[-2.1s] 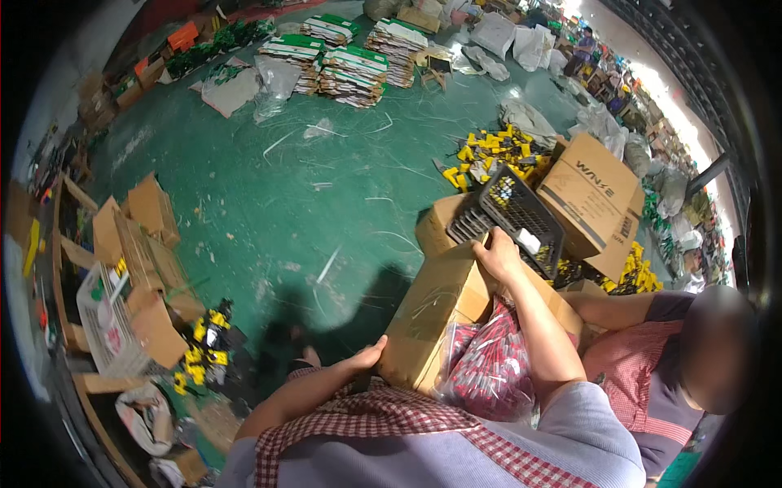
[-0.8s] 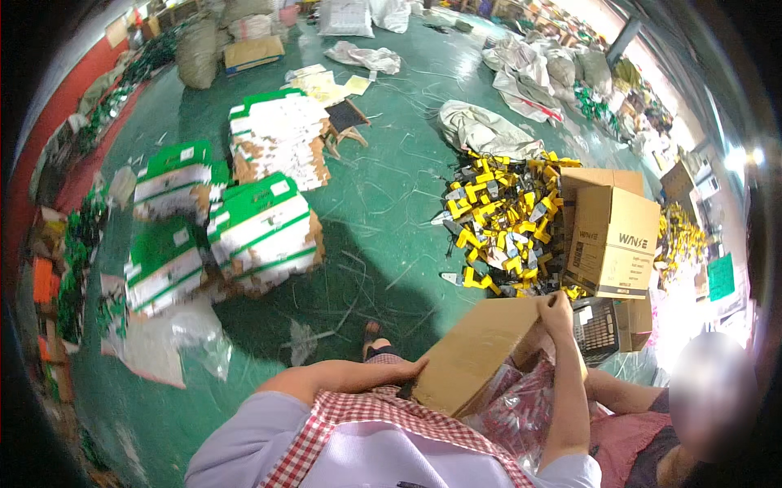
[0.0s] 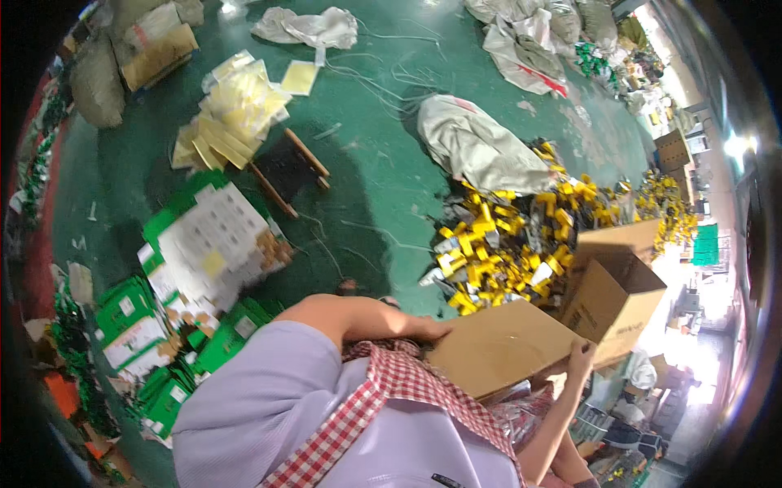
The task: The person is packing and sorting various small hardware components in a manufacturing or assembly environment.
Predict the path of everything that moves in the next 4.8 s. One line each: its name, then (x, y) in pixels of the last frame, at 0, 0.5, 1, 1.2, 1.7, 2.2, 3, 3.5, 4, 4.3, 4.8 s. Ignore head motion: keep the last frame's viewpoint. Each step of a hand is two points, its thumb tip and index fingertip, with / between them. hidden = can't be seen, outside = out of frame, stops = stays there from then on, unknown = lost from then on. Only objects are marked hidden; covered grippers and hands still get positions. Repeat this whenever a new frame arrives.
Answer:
taped brown cardboard box: (511, 356) (498, 205) (477, 94) (468, 58) (459, 8) outside outside outside outside outside outside
clear bag of red wires with pale terminals: (519, 417) (523, 262) (509, 133) (483, 93) (478, 22) outside outside outside outside outside outside
left hand: (457, 324)/(437, 337) (451, 170)/(427, 197) (443, 77)/(426, 94) (426, 55)/(414, 69) (440, 10)/(428, 24) outside outside outside outside outside outside
right hand: (576, 342)/(583, 343) (569, 187)/(577, 192) (527, 64)/(535, 72) (512, 24)/(520, 29) outside outside outside outside outside outside outside

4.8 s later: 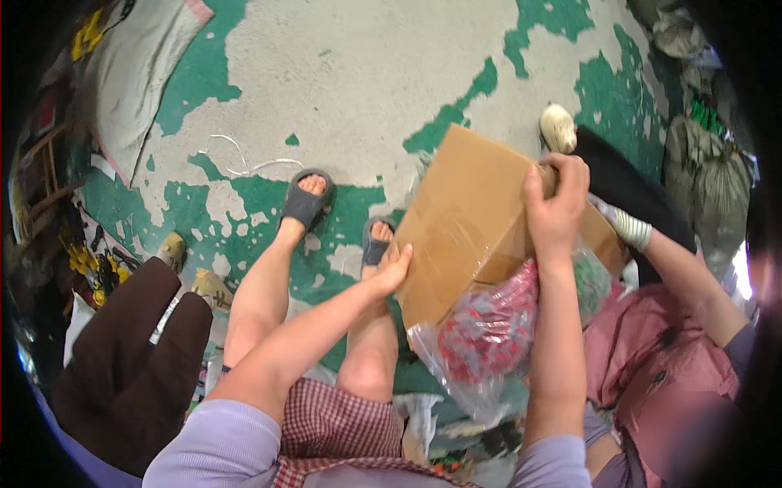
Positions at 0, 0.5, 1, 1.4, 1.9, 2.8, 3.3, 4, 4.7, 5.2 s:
taped brown cardboard box: (489, 232) (522, 253) stops
clear bag of red wires with pale terminals: (483, 335) hidden (661, 479) (624, 450) (567, 426) hidden hidden hidden hidden hidden
clear bag of red wires: hidden hidden hidden hidden hidden (467, 286) (482, 282) (436, 338) (203, 327) (229, 316)
clear bag of red wires with green ends: (586, 281) (580, 357) (517, 325) (566, 356) (571, 287) (583, 301) (579, 411) (557, 388) (546, 380) (545, 382)
left hand: (408, 246)/(396, 234) (450, 302)/(427, 276) (451, 330)/(427, 314) (439, 340)/(424, 327) (388, 362)/(378, 325) (440, 303)/(429, 290) (438, 282)/(430, 271) (409, 363)/(409, 343) (199, 363)/(197, 333) (216, 348)/(219, 320)
right hand: (533, 172)/(548, 166) (535, 253)/(557, 224) (488, 347)/(499, 349) (543, 373)/(554, 360) (571, 332)/(575, 331) (561, 344)/(562, 337) (606, 446)/(615, 437) (567, 420)/(568, 415) (555, 389)/(558, 375) (553, 396)/(555, 382)

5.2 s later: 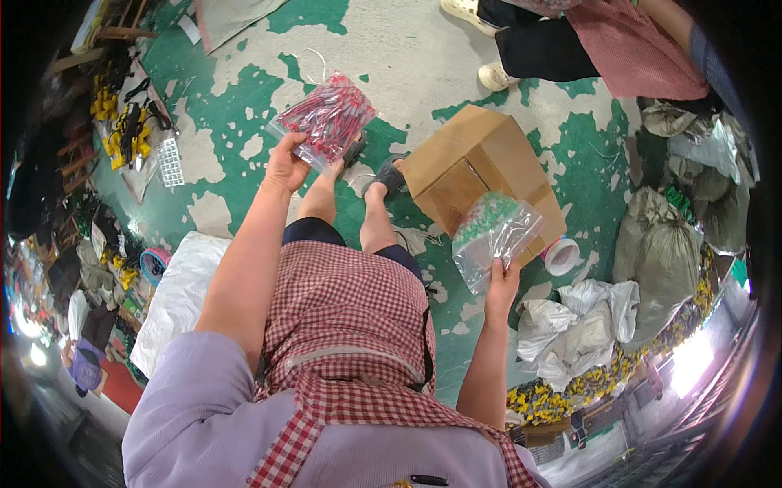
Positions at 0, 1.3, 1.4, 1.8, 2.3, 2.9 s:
clear bag of red wires: (325, 118) (359, 104) (361, 100) (360, 72) (303, 169) (287, 228)
clear bag of red wires with green ends: (495, 237) (496, 234) (496, 234) (500, 233) (470, 234) (321, 244)
left hand: (303, 132)/(309, 122) (311, 118)/(329, 103) (313, 107)/(332, 94) (283, 75)/(313, 68) (316, 155)/(300, 161) (295, 247)/(302, 254)
right hand: (498, 262)/(500, 257) (498, 263)/(504, 260) (501, 260)/(503, 262) (505, 256)/(509, 253) (476, 239)/(490, 224) (293, 303)/(295, 279)

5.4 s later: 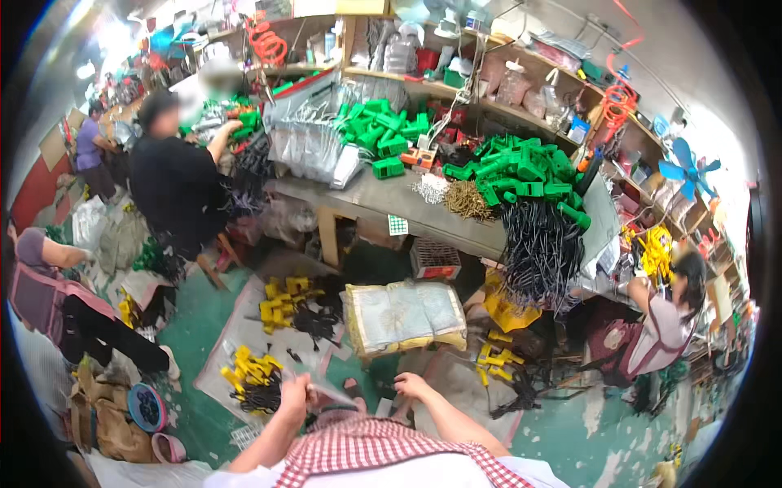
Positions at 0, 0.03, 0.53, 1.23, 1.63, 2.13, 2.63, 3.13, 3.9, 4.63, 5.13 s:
clear bag of red wires: (332, 395) (336, 388) (375, 218) (367, 93) (336, 107) stops
clear bag of red wires with green ends: (338, 399) (342, 392) (369, 211) (381, 93) (337, 104) stops
left hand: (305, 381)/(308, 388) (308, 366)/(311, 373) (374, 189)/(378, 198) (363, 191)/(359, 197) (381, 200)/(376, 198) (373, 202)/(369, 198) (368, 202)/(367, 198) (366, 204)/(364, 199) (370, 204)/(367, 199) stops
right hand: (396, 387)/(396, 378) (393, 390)/(393, 380) (382, 221)/(380, 202) (376, 76)/(381, 72) (362, 102)/(367, 99) (448, 181)/(444, 184) (478, 146)/(482, 152) (501, 113)/(501, 114) (532, 107)/(536, 105) (501, 100)/(502, 102) (493, 92)/(496, 92)

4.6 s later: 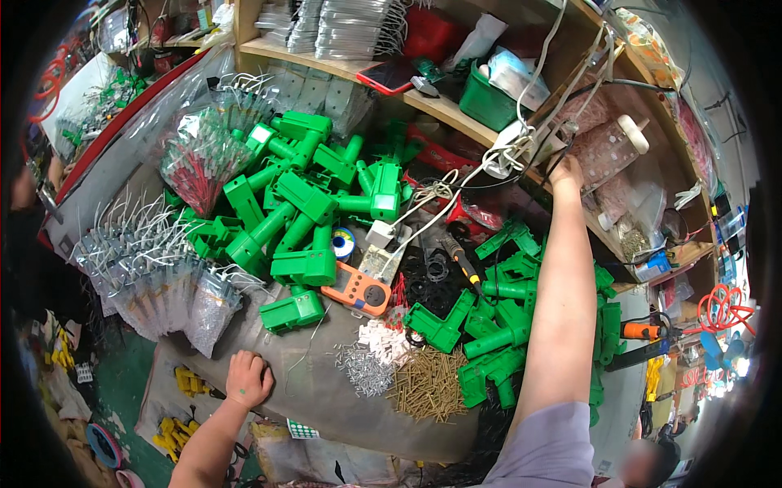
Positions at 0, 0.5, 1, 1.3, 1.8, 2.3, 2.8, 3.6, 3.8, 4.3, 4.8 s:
small metal snips: hidden (576, 183) outside outside hidden hidden hidden hidden hidden hidden hidden
left hand: (267, 371)/(262, 366) (272, 370)/(267, 366) (319, 442)/(322, 428) outside unknown
right hand: (556, 156)/(554, 156) (574, 188)/(579, 186) outside outside unknown

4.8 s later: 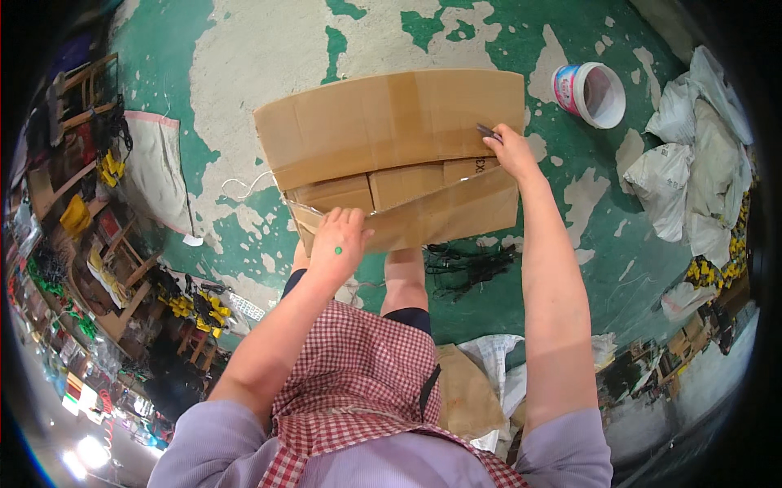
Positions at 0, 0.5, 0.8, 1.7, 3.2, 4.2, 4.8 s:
taped brown cardboard box: (393, 165) (396, 159) (398, 154) (397, 156) (372, 163) (388, 155) (373, 171)
small metal snips: (487, 132) (513, 177) (531, 152) (292, 190) hidden hidden (284, 160)
left hand: (368, 229)/(357, 220) (347, 229)/(337, 216) (340, 240)/(332, 224) (373, 243)/(371, 227) (337, 167)/(336, 159) (343, 175)/(354, 178) (331, 164)/(345, 167)
right hand: (487, 137)/(495, 133) (515, 187)/(521, 183) (534, 163)/(541, 161) (297, 192)/(310, 184) (280, 144)/(289, 143) (300, 160)/(307, 160) (287, 155)/(288, 146)

